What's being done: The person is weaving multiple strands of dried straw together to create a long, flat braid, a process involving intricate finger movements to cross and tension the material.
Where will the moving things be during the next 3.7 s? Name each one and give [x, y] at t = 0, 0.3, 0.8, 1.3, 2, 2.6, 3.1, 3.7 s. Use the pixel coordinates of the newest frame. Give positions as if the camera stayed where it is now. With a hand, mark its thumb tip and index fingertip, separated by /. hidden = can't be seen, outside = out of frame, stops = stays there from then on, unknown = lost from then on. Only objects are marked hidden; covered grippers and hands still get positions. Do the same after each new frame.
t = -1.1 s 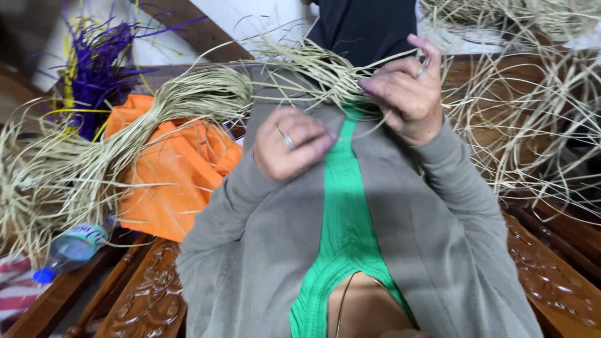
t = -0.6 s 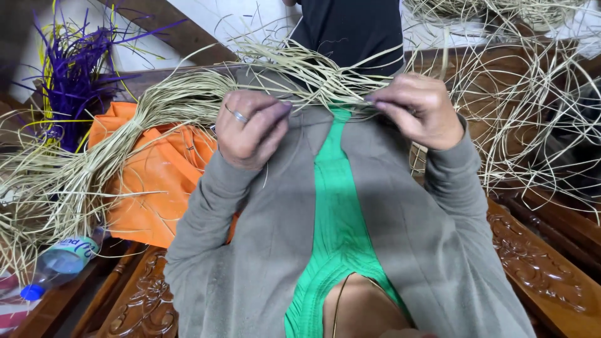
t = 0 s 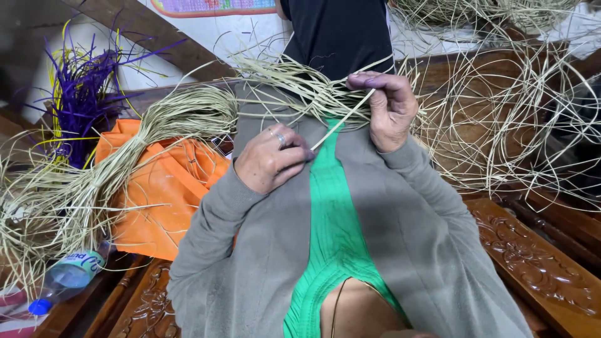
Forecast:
straw braid with loose strands: [336, 97] [329, 97] [324, 100] [330, 108] [354, 107] [360, 107] [358, 100] [339, 95]
left hand: [309, 163]/[306, 158] [283, 150]/[279, 149] [239, 145]/[237, 140] [320, 112]/[312, 107] [363, 155]/[373, 123] [367, 154]/[377, 129] [360, 152]/[365, 118] [212, 84]/[202, 60]
right hand: [373, 86]/[368, 85] [349, 89]/[350, 88] [343, 89]/[341, 94] [341, 131]/[343, 129] [380, 89]/[374, 97] [383, 94]/[376, 99] [384, 92]/[378, 94] [352, 100]/[353, 102]

